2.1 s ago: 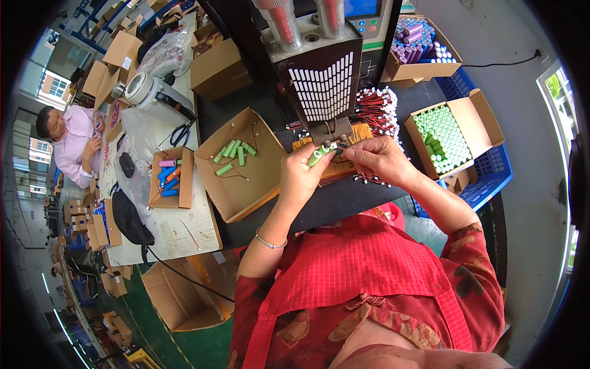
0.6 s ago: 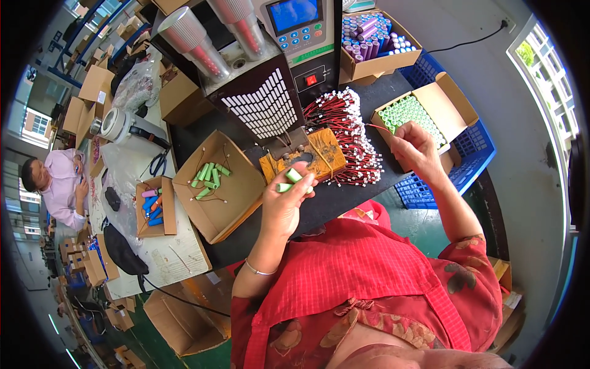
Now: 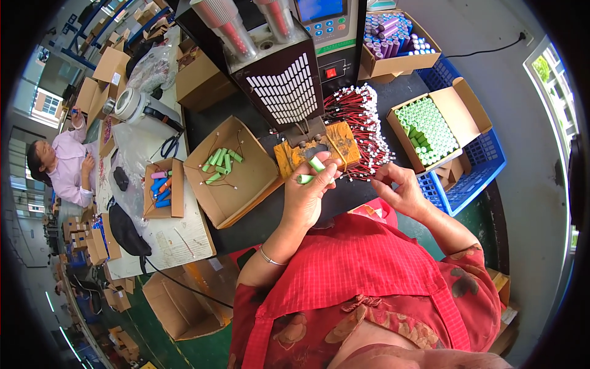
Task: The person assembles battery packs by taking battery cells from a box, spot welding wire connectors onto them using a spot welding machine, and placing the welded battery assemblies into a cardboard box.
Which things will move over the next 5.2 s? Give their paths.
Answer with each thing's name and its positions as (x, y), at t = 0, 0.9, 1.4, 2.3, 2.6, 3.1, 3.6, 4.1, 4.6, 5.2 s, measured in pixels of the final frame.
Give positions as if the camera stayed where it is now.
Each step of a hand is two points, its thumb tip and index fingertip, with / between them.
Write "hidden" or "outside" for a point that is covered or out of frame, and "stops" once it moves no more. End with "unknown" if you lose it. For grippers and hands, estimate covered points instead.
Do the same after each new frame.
green battery cell: (317, 165) (315, 182) (310, 151) (311, 161) (311, 151) (292, 152) hidden hidden hidden hidden
green battery cell: (305, 179) (304, 193) (302, 163) (283, 171) (300, 166) (275, 165) (246, 167) (303, 151) (309, 150) (310, 158)
red and black wire connector: (367, 179) (346, 188) (324, 148) (327, 171) (324, 148) (315, 147) hidden hidden hidden hidden
red and black wire connector: hidden hidden hidden hidden hidden hidden hidden (372, 154) (343, 165) (340, 176)
left hand: (328, 168)/(325, 154) (328, 186)/(325, 175) (318, 155)/(312, 145) (309, 171)/(309, 159) (313, 158)/(311, 146) (291, 155)/(286, 145) (256, 166)/(254, 156) (309, 157)/(304, 148) (316, 155)/(311, 146) (312, 164)/(311, 154)
right hand: (375, 183)/(381, 183) (347, 197)/(343, 186) (330, 149)/(331, 156) (336, 173)/(330, 166) (327, 153)/(325, 149) (346, 130)/(344, 123) (364, 154)/(367, 153) (378, 160)/(378, 158) (352, 161)/(352, 168) (347, 180)/(344, 174)

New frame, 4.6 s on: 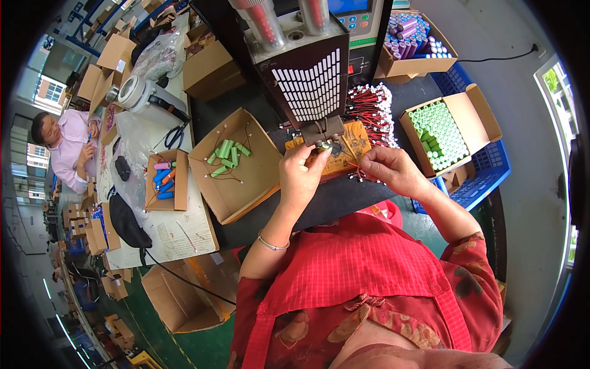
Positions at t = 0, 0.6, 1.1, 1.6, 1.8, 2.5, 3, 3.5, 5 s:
green battery cell: (321, 147) (322, 156) (322, 148) (314, 149) (251, 149) hidden hidden hidden hidden
red and black wire connector: (356, 165) (353, 177) (337, 148) (329, 150) (270, 143) hidden hidden hidden hidden
left hand: (328, 152)/(323, 143) (324, 162)/(324, 152) (323, 153)/(318, 146) (317, 155)/(314, 146) (261, 157)/(245, 143) (341, 193)/(344, 193) (321, 190)/(323, 190) (319, 195)/(321, 194) (321, 195)/(324, 194)
right hand: (365, 162)/(365, 169) (360, 181)/(357, 174) (344, 156)/(340, 153) (339, 156)/(336, 151) (371, 160)/(366, 144) (430, 128)/(427, 117) (413, 125)/(413, 113) (419, 121)/(413, 109) (412, 112)/(413, 107)

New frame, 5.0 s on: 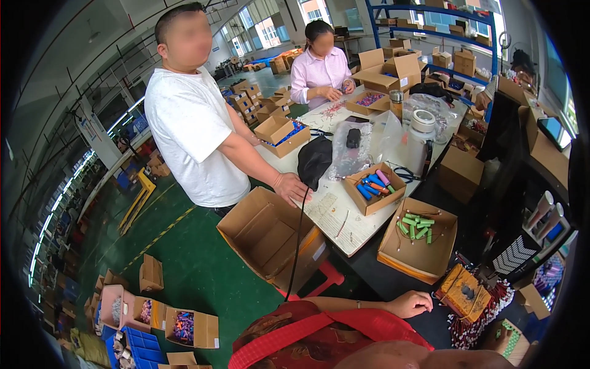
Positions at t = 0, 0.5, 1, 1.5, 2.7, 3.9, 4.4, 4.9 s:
left hand: (423, 311)/(426, 311) (424, 311)/(426, 311) (424, 310)/(426, 311) (424, 311)/(426, 311) (423, 310)/(425, 311) (422, 308)/(425, 309) (423, 308)/(426, 308) (403, 208)/(407, 200)
right hand: (499, 329)/(503, 327) (499, 328)/(502, 326) (499, 330)/(502, 326) (498, 333)/(502, 328) (496, 336)/(500, 327) (494, 343)/(500, 328) (495, 338)/(501, 327) (493, 343)/(501, 333)

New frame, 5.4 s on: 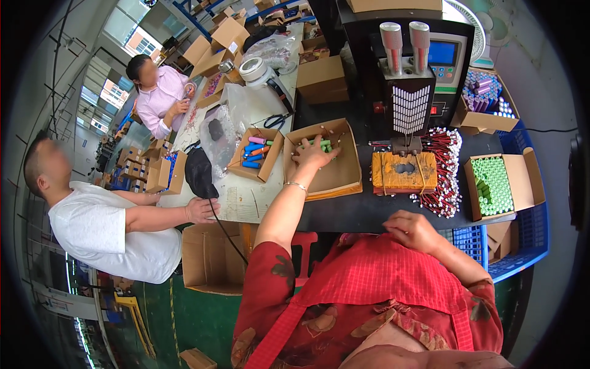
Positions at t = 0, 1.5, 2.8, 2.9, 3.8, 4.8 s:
bunch of green battery cells with wires: (322, 146) (342, 163) (327, 168) (324, 169) (335, 169) (339, 169)
left hand: (339, 152)/(319, 136) (342, 171)/(343, 162) (332, 175)/(326, 162) (329, 175)/(324, 162) (339, 173)/(333, 162) (341, 173)/(334, 161)
right hand: (393, 232)/(390, 227) (371, 231)/(367, 233) (361, 250)/(356, 248) (363, 248)/(357, 245) (390, 243)/(387, 240) (395, 230)/(392, 228)

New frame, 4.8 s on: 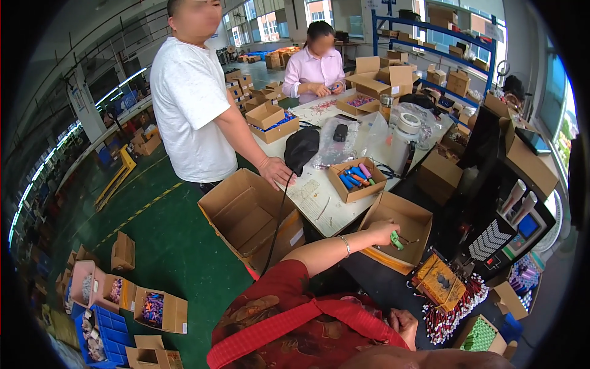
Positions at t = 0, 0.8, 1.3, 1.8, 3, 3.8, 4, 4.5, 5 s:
bunch of green battery cells with wires: (395, 240) (385, 234) stops
left hand: (391, 244)/(394, 232) (425, 197)/(434, 181) (400, 215)/(404, 208) (399, 216)/(404, 211) (420, 276)/(424, 268) (403, 294)/(407, 292) (405, 293)/(409, 292) (405, 294)/(409, 292) (408, 300)/(411, 298)
right hand: (394, 314)/(393, 311) (390, 317)/(392, 313) (394, 310)/(394, 305) (395, 311)/(394, 307) (389, 311)/(390, 307) (405, 323)/(406, 319) (459, 342)/(462, 339) (467, 330)/(471, 322) (471, 336)/(474, 327)

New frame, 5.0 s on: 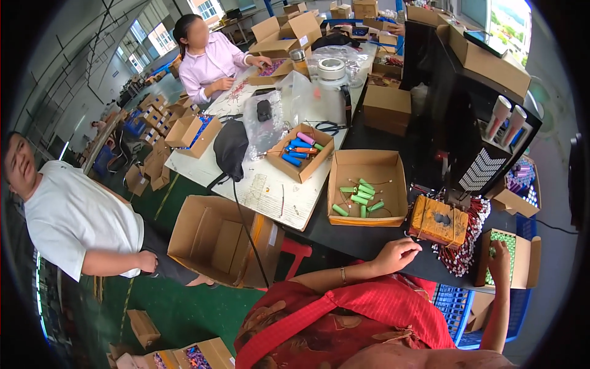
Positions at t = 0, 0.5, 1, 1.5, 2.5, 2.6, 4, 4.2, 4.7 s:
bunch of four green battery cells: hidden hidden hidden hidden (418, 277) (416, 276) (415, 294) (414, 293) (430, 246)
left hand: (416, 252)/(419, 249) (417, 252)/(420, 250) (416, 253)/(419, 250) (417, 252)/(419, 249) (411, 282)/(420, 266) (409, 280)/(417, 265) (421, 299)/(426, 299) (420, 299)/(426, 298) (440, 257)/(442, 247)
right hand: (493, 256)/(493, 247) (495, 256)/(493, 248) (494, 256)/(493, 248) (494, 255)/(492, 248) (423, 279)/(420, 269) (422, 279)/(420, 268) (481, 235)/(481, 232) (471, 231)/(473, 231) (474, 267)/(474, 266)

